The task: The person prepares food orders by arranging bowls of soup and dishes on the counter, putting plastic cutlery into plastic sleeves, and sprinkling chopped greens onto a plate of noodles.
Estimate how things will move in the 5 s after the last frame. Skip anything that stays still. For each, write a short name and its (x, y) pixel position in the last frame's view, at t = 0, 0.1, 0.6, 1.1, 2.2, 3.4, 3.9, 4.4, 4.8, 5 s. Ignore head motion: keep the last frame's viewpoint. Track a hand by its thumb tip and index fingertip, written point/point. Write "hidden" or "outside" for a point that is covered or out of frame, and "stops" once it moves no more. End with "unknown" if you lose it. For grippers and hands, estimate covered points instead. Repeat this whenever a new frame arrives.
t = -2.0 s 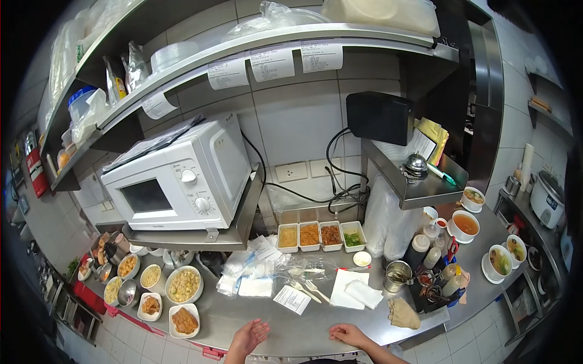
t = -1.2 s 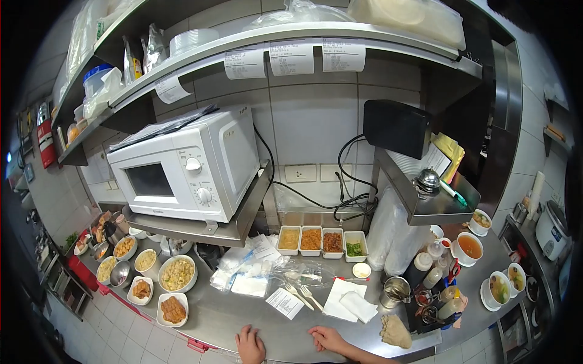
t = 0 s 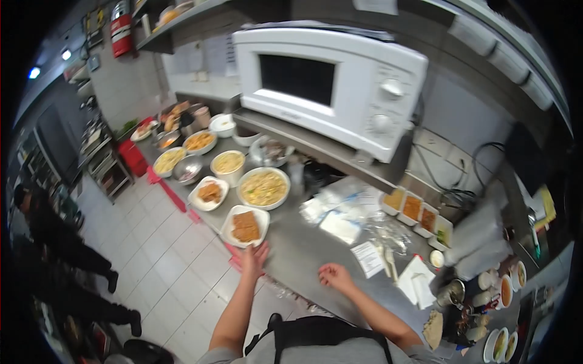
square white dish of sliced fried pork: (245, 227) (245, 227) (238, 237) (228, 240) (374, 328) outside (499, 361) (525, 320) (512, 315) (510, 316)
white bowl of fried rice: (263, 188) (263, 188) (263, 189) (282, 246) outside outside hidden hidden (530, 326) (521, 323)
left hand: (252, 244)/(243, 241) (252, 244)/(241, 238) (232, 257)/(229, 243) (215, 259)/(219, 248) (355, 345)/(359, 324) outside/(454, 363) outside/(497, 357) (521, 326)/(523, 317) (510, 321)/(508, 312) (509, 321)/(506, 314)
right hand: (322, 273)/(320, 271) (311, 261)/(308, 258) (272, 201)/(276, 200) (297, 273)/(304, 262) outside outside unknown

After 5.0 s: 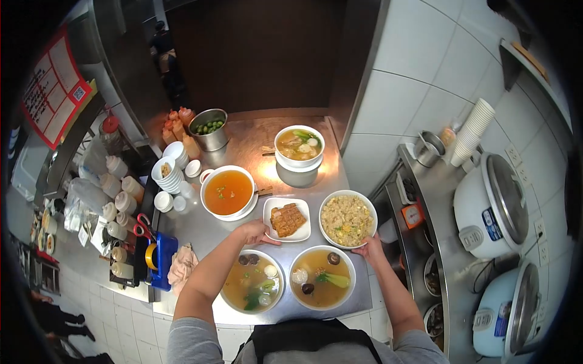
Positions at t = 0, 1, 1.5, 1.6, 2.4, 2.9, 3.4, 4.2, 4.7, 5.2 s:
bowl of orange soup on a saucer: (228, 192) (234, 192) (233, 188) (233, 186) (231, 179) stops
left hand: (271, 234)/(273, 220) (227, 221)/(232, 219) unknown
right hand: (363, 240)/(366, 226) (386, 245)/(378, 245) unknown

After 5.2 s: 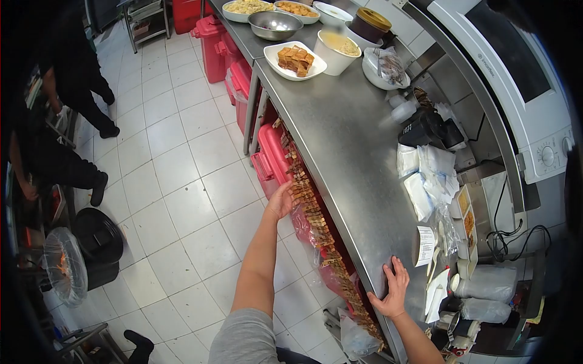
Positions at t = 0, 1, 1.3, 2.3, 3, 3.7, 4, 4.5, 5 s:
left hand: (292, 183)/(298, 182) outside/(376, 362) outside outside outside outside outside outside outside
right hand: (372, 294)/(386, 267) outside outside outside outside outside outside outside outside

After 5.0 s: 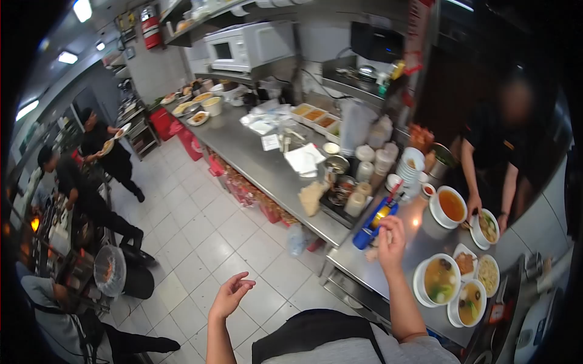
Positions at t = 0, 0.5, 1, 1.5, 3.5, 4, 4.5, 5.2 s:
white order ticket: hidden hidden hidden hidden hidden (233, 12) (247, 10) (242, 8)
left hand: (250, 286)/(249, 276) (224, 238)/(228, 232) (219, 148)/(218, 157) (255, 67)/(262, 61) unknown
right hand: (387, 227)/(385, 224) (296, 191)/(294, 190) (278, 148)/(281, 154) (321, 39)/(319, 39) unknown

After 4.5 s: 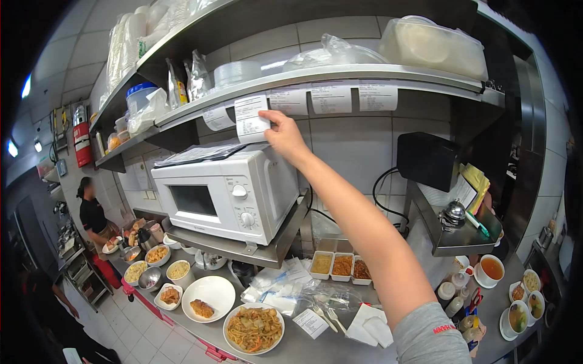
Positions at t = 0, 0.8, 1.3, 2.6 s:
white order ticket: hidden (78, 361) (76, 344) hidden
right hand: (268, 132)/(259, 114) (291, 115)/(280, 95) (256, 121)/(243, 105) outside

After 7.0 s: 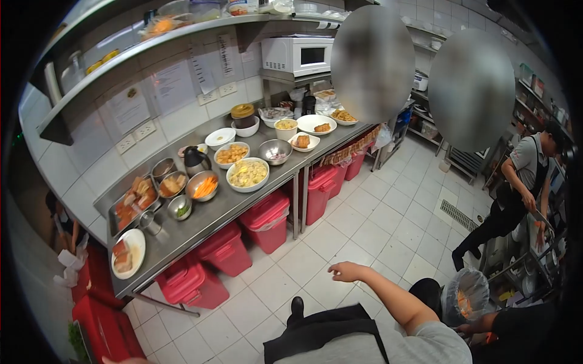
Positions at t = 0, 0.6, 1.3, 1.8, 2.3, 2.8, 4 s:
beige cloth: hidden (380, 106) (380, 106) (380, 106) (377, 101) (377, 102) (382, 94)
clear plastic bag with blue print: hidden hidden hidden (331, 109) (331, 109) (330, 108) (364, 98)
left hand: (100, 336)/outside (268, 109)/(252, 100) (346, 85)/(346, 81) (385, 104)/(385, 102) (378, 99)/(376, 101) (337, 107)/(335, 107) (357, 91)/(357, 94)
right hand: (339, 274)/(334, 267) (408, 292)/(407, 295) (397, 158)/(396, 158) (387, 110)/(386, 108) (381, 106)/(381, 105) (381, 106)/(382, 104) (368, 91)/(368, 95)

